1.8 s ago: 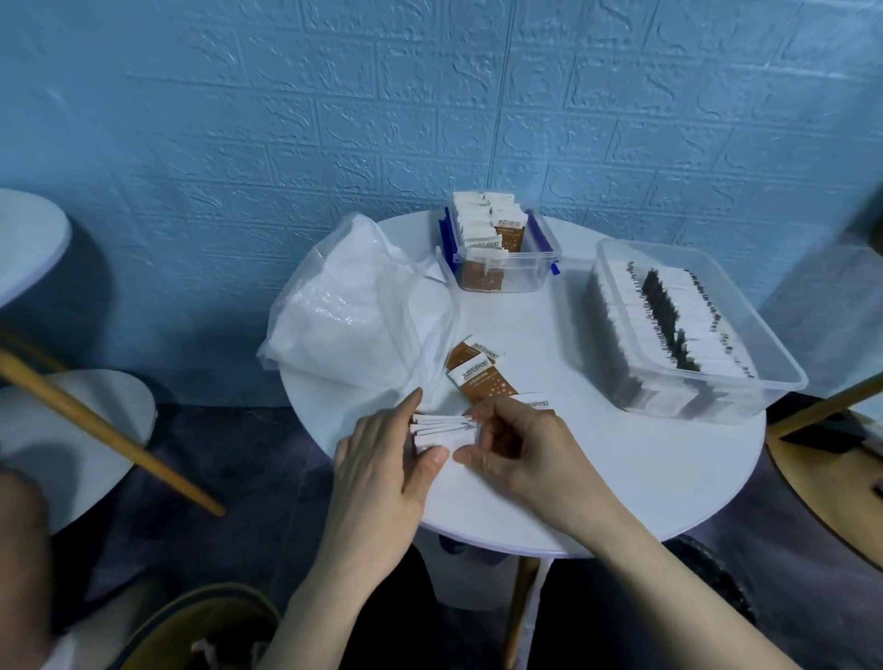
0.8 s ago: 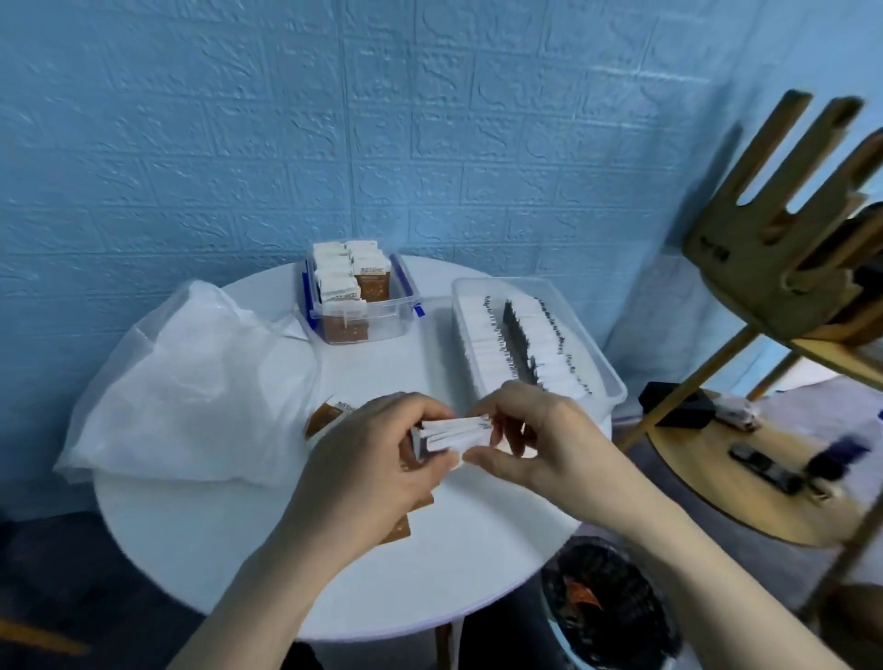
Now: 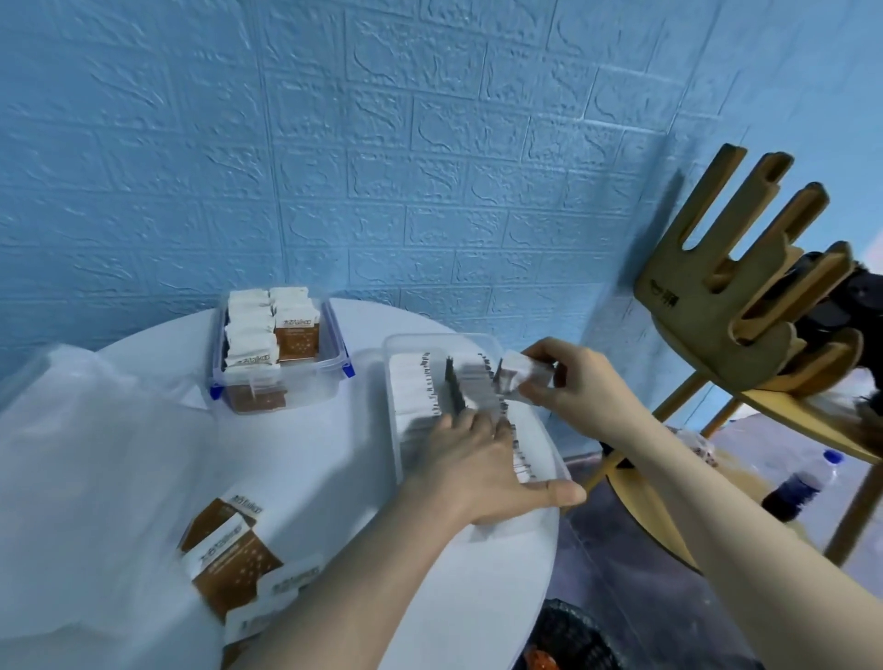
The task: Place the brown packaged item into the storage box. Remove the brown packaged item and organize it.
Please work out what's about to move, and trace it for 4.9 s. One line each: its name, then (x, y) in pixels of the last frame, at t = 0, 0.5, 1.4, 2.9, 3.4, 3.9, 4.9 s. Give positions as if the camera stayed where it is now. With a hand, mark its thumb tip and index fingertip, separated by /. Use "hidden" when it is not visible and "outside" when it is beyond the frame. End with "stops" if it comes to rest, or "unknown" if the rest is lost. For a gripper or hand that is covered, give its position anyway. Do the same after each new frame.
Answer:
stack of white packets: (524, 372) (513, 375) (501, 435) hidden hidden hidden hidden
bunch of brown sugar packets: (240, 571) (240, 571) (240, 571) (240, 571) (240, 571) (240, 571) (275, 616)
left hand: (574, 489)/(503, 410) (543, 503)/(525, 448) (516, 481)/(497, 441) (483, 457)/(457, 468) (468, 496)/(471, 469) (331, 473)/(345, 428) (222, 576)/(230, 526)
right hand: (520, 384)/(518, 368) (508, 387)/(508, 369) (494, 415)/(482, 416) (503, 449)/(469, 417) (474, 522)/(451, 459) (463, 488)/(450, 453) (293, 634)/(308, 635)

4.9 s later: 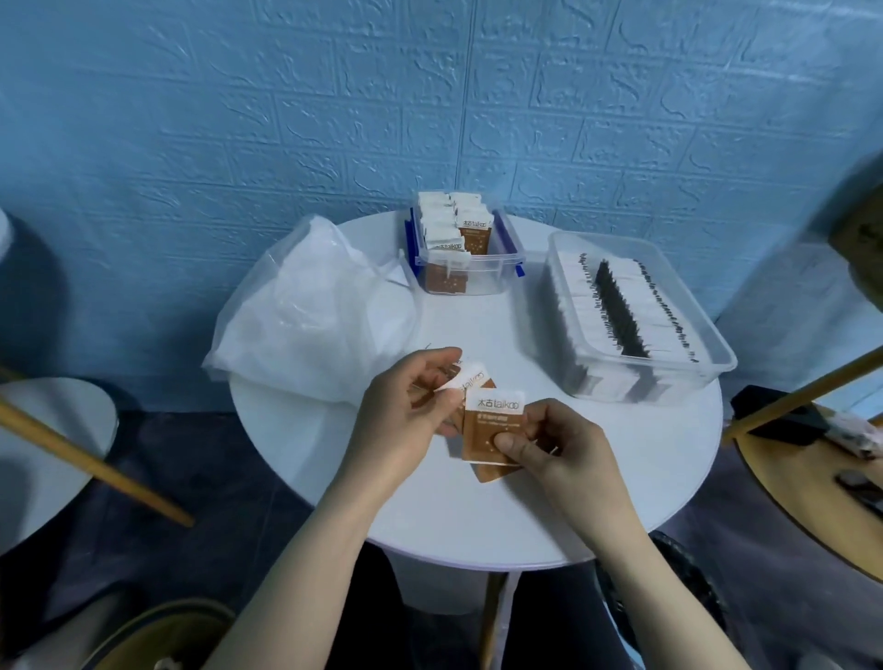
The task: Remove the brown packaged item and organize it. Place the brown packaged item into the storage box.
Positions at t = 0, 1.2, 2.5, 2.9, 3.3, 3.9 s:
bunch of brown sugar packets: (490, 423) (443, 430) (489, 445) (490, 446) (503, 374) (494, 212)
left hand: (449, 389)/(461, 352) (442, 438)/(444, 379) (482, 466)/(478, 404) (482, 473)/(480, 441) (499, 399)/(488, 379) (463, 267)/(449, 231)
right hand: (498, 441)/(516, 440) (434, 374)/(467, 349) (493, 472)/(494, 408) (492, 474)/(491, 438) (495, 400)/(489, 353) (497, 226)/(497, 204)

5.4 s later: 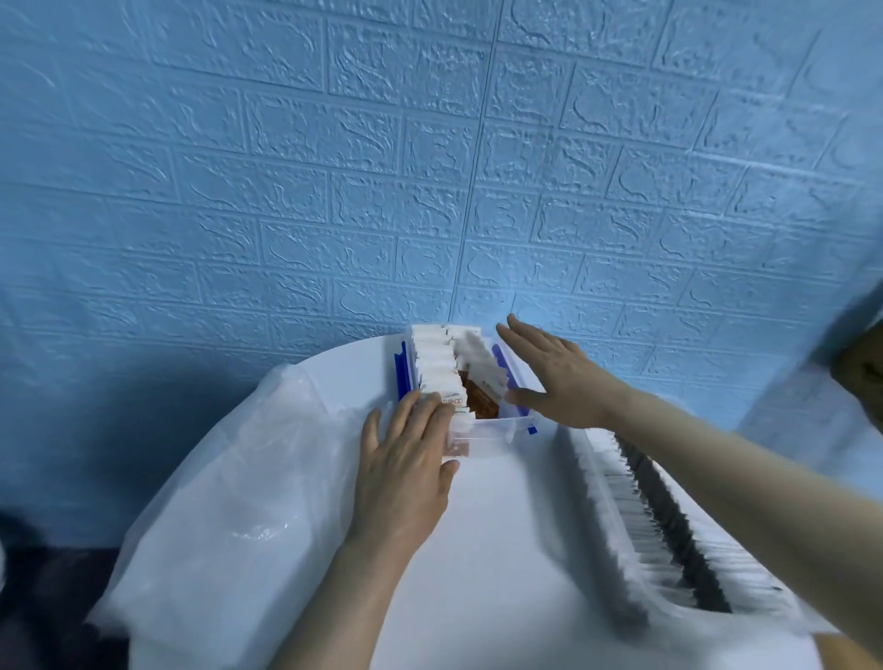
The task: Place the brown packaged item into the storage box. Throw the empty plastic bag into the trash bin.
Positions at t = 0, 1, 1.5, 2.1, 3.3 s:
translucent white plastic bag: (241, 525) (286, 578) outside outside outside
left hand: (455, 457)/(453, 403) (181, 627)/(180, 547) outside outside outside
right hand: (504, 387)/(497, 319) outside/(393, 667) outside outside outside

